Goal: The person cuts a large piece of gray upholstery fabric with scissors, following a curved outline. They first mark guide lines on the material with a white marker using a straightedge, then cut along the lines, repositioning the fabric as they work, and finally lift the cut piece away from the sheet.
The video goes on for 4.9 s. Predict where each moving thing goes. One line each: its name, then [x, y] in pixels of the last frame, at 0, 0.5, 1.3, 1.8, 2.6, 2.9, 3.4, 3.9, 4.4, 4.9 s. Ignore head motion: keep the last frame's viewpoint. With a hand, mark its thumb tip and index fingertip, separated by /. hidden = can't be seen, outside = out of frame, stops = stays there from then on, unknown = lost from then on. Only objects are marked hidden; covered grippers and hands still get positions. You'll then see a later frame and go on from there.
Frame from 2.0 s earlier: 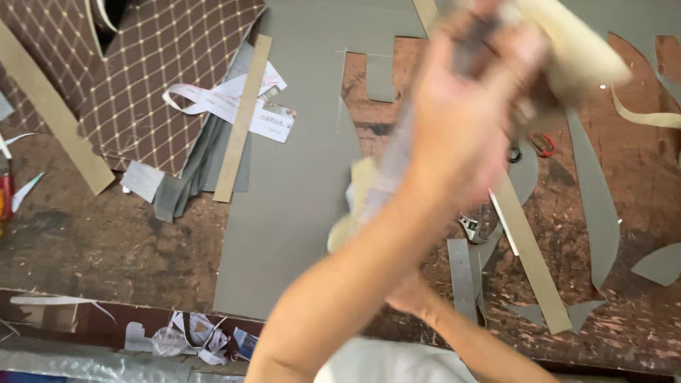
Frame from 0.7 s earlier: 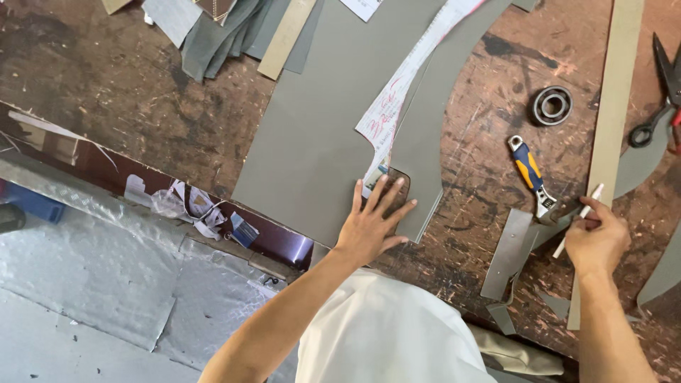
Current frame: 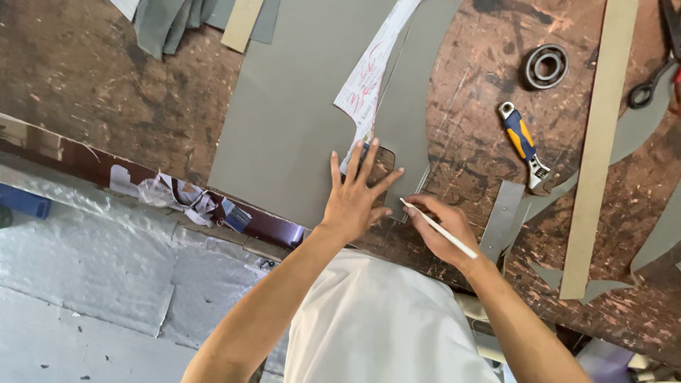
white marker pen: [438, 228] [420, 233] [437, 221] [441, 208] [452, 182] [464, 160] [475, 221] [507, 303] [479, 344] outside
curved gray fabric piece with beige backing: [410, 85] [410, 85] [410, 85] [410, 85] [410, 85] [410, 85] [433, 118] [483, 76] stops
long curved paper template with red writing: [378, 53] [378, 53] [378, 53] [378, 53] [378, 53] [369, 47] [436, 81] [445, 106] [480, 217] outside
left hand: [388, 215]/[403, 169] [388, 221]/[404, 168] [386, 221]/[404, 166] [387, 220]/[403, 163] [387, 220]/[402, 159] [387, 220]/[400, 158] [411, 248]/[407, 215] [401, 97]/[408, 61] [414, 214]/[422, 205] [443, 296]/[466, 273]
right hand: [416, 213]/[412, 200] [403, 221]/[402, 211] [414, 214]/[410, 205] [423, 195]/[421, 181] [428, 179]/[423, 170] [436, 151]/[435, 138] [448, 198]/[442, 183] [486, 267]/[486, 253] [444, 295]/[456, 282] [473, 354]/[498, 336]

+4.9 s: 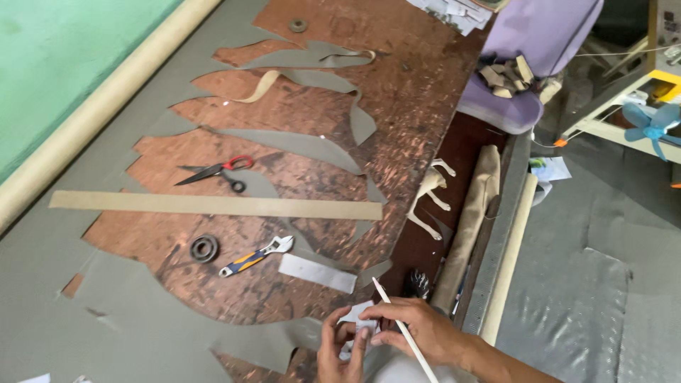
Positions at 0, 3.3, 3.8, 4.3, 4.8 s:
white marker pen: [404, 331] hidden [351, 187] [305, 322] outside
left hand: [366, 331]/[347, 307] [412, 81]/[395, 83] [391, 268]/[378, 271] outside outside

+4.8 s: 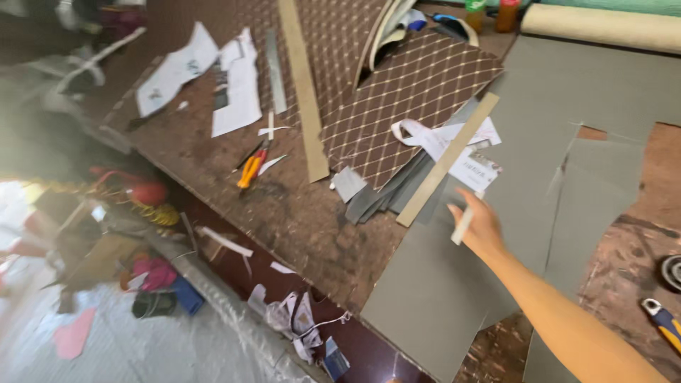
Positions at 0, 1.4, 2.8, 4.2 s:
white marker pen: [466, 219] [514, 286] outside [406, 359]
curved gray fabric piece with beige backing: [580, 245] [580, 245] [541, 294] [516, 243]
looped white printed paper template: [450, 148] [452, 159] [354, 175] [354, 175]
left hand: [365, 333]/[361, 323] [430, 167]/[430, 142] [555, 231]/[587, 254] [526, 249]/[548, 202]
right hand: [454, 211]/[461, 192] [500, 270]/[521, 259] [522, 373]/[546, 347] [403, 344]/[422, 336]

